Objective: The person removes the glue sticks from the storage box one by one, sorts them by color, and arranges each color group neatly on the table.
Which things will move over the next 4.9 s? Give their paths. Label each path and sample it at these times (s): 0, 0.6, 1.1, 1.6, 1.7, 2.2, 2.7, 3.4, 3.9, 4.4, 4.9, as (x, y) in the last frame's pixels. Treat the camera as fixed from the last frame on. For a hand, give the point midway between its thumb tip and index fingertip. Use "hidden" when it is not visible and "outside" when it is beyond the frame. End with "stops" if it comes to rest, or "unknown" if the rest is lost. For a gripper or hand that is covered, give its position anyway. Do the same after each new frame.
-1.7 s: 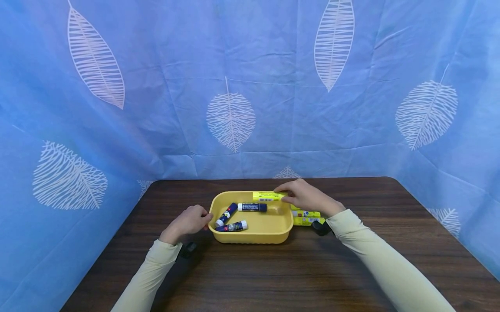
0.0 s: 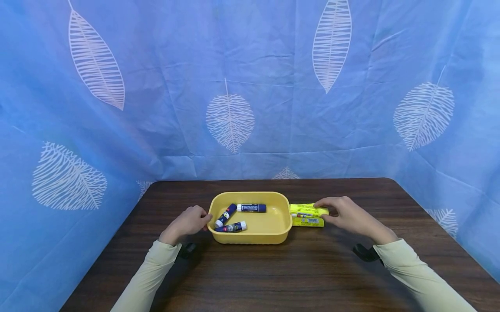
yellow glue stick: (309, 211) (316, 222) (312, 227) (312, 230) (312, 230) (311, 230) (311, 230) (296, 228) stops
right hand: (327, 212) (333, 223) (327, 228) (327, 230) (327, 230) (327, 233) (327, 232) (325, 218) (303, 199) (278, 197) (263, 199)

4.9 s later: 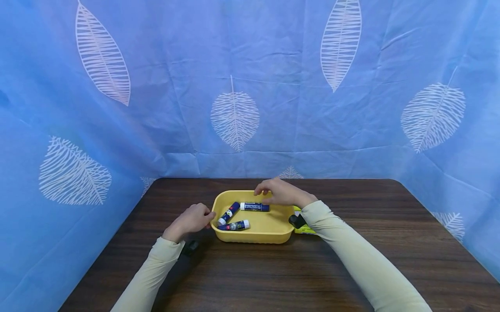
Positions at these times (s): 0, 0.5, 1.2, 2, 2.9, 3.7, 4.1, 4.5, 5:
blue glue stick with white base: (255, 206) (255, 206) (253, 210) (250, 209) (257, 199) (290, 195) (305, 189) (319, 186) (333, 185)
right hand: (267, 198) (263, 203) (261, 211) (258, 209) (267, 198) (299, 194) (315, 190) (329, 186) (343, 186)

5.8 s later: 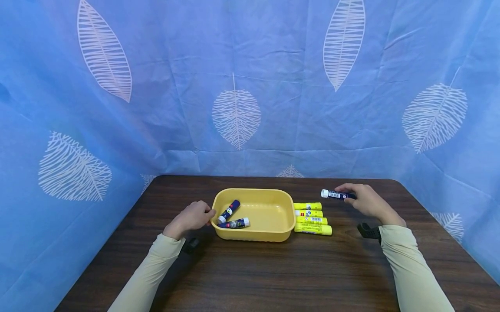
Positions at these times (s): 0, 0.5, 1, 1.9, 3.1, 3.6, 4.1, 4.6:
blue glue stick with white base: (337, 195) (341, 201) (339, 205) (338, 209) stops
right hand: (349, 196) (351, 202) (351, 206) (349, 209) (348, 210) (348, 210) (346, 201) (338, 193)

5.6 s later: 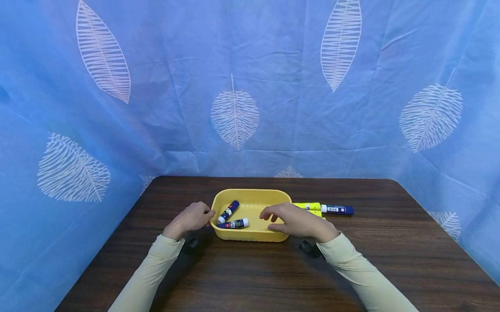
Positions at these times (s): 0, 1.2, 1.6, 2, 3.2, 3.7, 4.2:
blue glue stick with white base: hidden hidden (251, 228) (254, 224) (288, 205) (313, 203) (333, 200)
right hand: (273, 225) (259, 231) (263, 229) (267, 222) (306, 206) (331, 205) (351, 202)

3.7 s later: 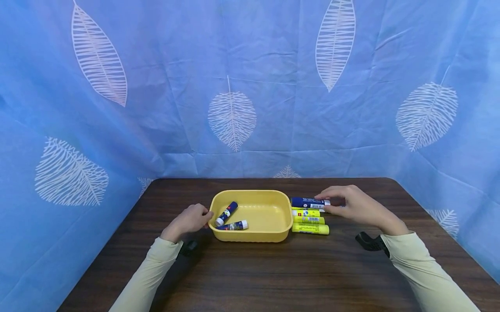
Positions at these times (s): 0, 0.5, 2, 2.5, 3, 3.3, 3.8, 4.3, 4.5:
blue glue stick with white base: (310, 203) (331, 200) (345, 221) (337, 216) stops
right hand: (328, 205) (348, 201) (355, 222) (347, 216) (347, 205) stops

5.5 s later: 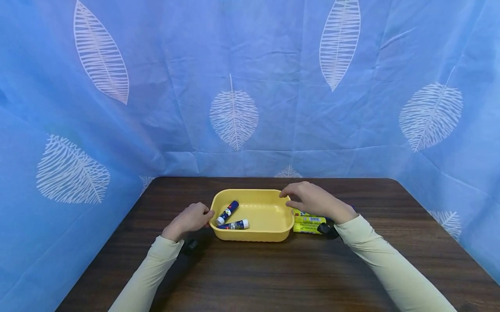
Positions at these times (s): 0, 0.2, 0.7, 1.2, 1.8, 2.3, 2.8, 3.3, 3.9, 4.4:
blue glue stick with white base: (234, 225) (234, 225) (234, 225) (234, 225) (233, 225) (236, 224) (242, 215) (278, 207) (323, 209) (343, 217)
right hand: (291, 202) (280, 205) (261, 218) (254, 221) (249, 225) (251, 221) (261, 213) (298, 207) (345, 209) (365, 217)

